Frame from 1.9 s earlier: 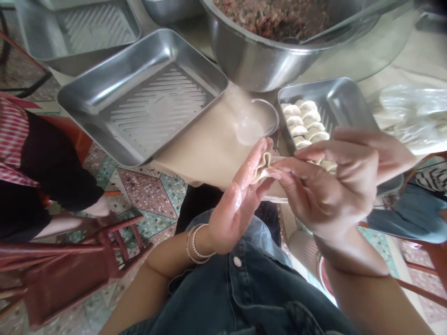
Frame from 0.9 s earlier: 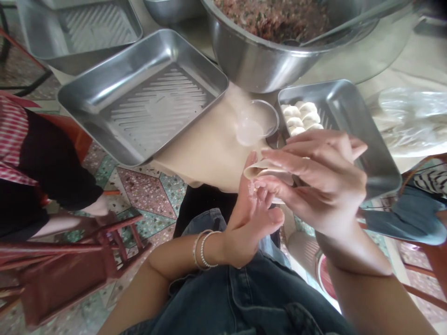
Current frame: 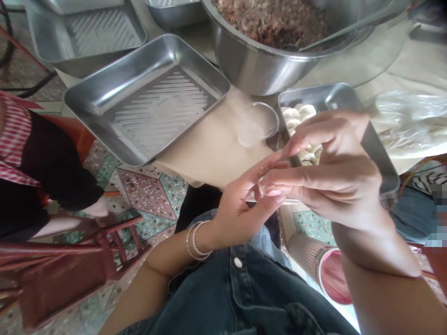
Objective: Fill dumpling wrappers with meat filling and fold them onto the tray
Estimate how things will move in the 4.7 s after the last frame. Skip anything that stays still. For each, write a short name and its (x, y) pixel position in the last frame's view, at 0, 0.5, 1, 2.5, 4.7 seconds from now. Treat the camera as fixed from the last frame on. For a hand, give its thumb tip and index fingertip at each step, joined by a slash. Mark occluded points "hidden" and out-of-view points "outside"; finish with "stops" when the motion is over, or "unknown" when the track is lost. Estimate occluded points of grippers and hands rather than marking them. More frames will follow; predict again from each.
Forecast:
folded dumpling: (267, 183) (261, 185) (262, 178) (260, 186) (274, 202)
left hand: (282, 199)/(283, 152) (273, 187)/(280, 169) (257, 184)/(258, 175) unknown
right hand: (283, 183)/(266, 186) (262, 208)/(256, 183) (246, 245)/(262, 165) (243, 237)/(278, 165) (276, 210)/(268, 202)

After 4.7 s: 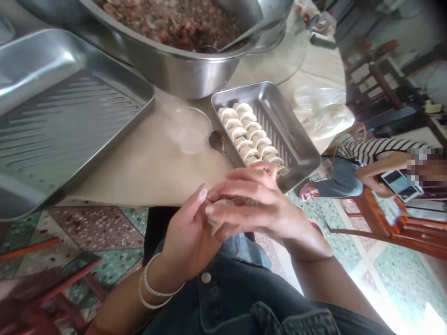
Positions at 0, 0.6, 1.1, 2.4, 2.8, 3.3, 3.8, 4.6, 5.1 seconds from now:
folded dumpling: (219, 212) (285, 177) (285, 175) (285, 175) (285, 175) (285, 175) (285, 175) (285, 175) (281, 173)
left hand: (207, 183)/(230, 191) (174, 162)/(204, 152) (175, 163)/(201, 154) (143, 165)/(160, 159) (144, 167)/(161, 162) (145, 168)/(161, 163) (150, 167)/(167, 162) (146, 172)/(162, 166) (149, 170)/(166, 164)
right hand: (224, 220)/(210, 216) (292, 175)/(286, 176) (295, 167)/(289, 163) (259, 138)/(260, 131) (260, 145)/(251, 127) (254, 138)/(251, 128) (275, 164)/(262, 144) (269, 158)/(261, 142) (280, 176)/(276, 161)

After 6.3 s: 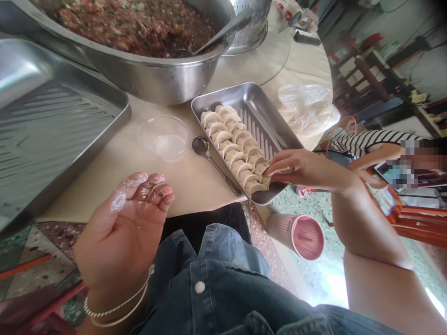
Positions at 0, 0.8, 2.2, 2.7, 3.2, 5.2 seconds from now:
clear plastic bag of wrappers: (307, 108) (307, 108) (307, 108) (307, 108) (303, 103) (296, 95)
left hand: (123, 191)/(136, 192) (118, 191)/(126, 200) (71, 183)/(80, 176) (60, 188)/(80, 174) (96, 184)/(102, 166) (90, 187)/(104, 176)
right hand: (273, 178)/(266, 180) (257, 187)/(256, 187) (207, 29)/(220, 12) outside (315, 93)/(318, 89) (297, 92)/(300, 82)

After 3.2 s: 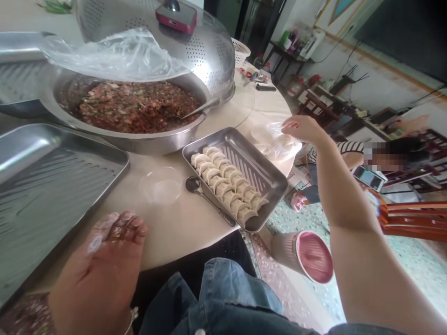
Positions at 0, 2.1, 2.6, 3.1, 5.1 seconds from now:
round dumpling wrapper: hidden hidden hidden (228, 211) (183, 233)
clear plastic bag of wrappers: (274, 137) (266, 132) (277, 131) (278, 147) (278, 147)
left hand: (100, 239)/(107, 221) (98, 245)/(110, 231) (97, 244)/(110, 233) (182, 251)/(187, 208) (179, 237)/(173, 216)
right hand: (280, 129)/(282, 126) (266, 130)/(267, 122) (275, 119)/(279, 104) (236, 208)/(234, 168) unknown

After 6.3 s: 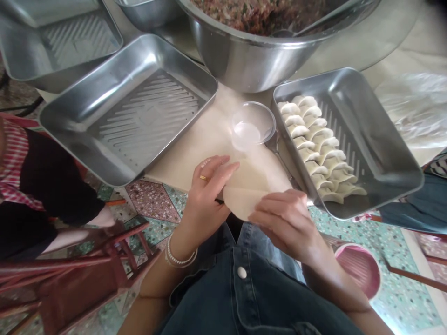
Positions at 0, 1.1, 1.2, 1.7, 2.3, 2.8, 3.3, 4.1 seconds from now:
round dumpling wrapper: (246, 193) (235, 179) (241, 181) (252, 182) (256, 184) (257, 191) (242, 184) (238, 185)
long metal serving spoon: (325, 18) (322, 19) (316, 13) outside outside outside outside outside
left hand: (237, 189)/(241, 166) (215, 164)/(233, 158) (220, 165)/(240, 159) (231, 164)/(253, 159) (236, 165)/(256, 161) (235, 173)/(253, 163) (216, 165)/(239, 151) (213, 167)/(237, 149)
right hand: (258, 220)/(247, 219) outside/(335, 0) outside outside outside outside outside outside

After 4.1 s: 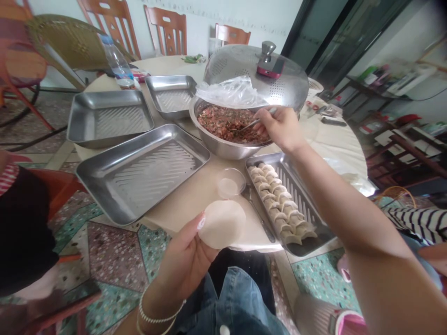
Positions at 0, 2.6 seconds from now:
round dumpling wrapper: (221, 224) (229, 231)
long metal serving spoon: (254, 123) (281, 133)
left hand: (205, 211)/(222, 199) (212, 215)/(234, 208)
right hand: (256, 110)/(253, 119) (312, 140)/(296, 135)

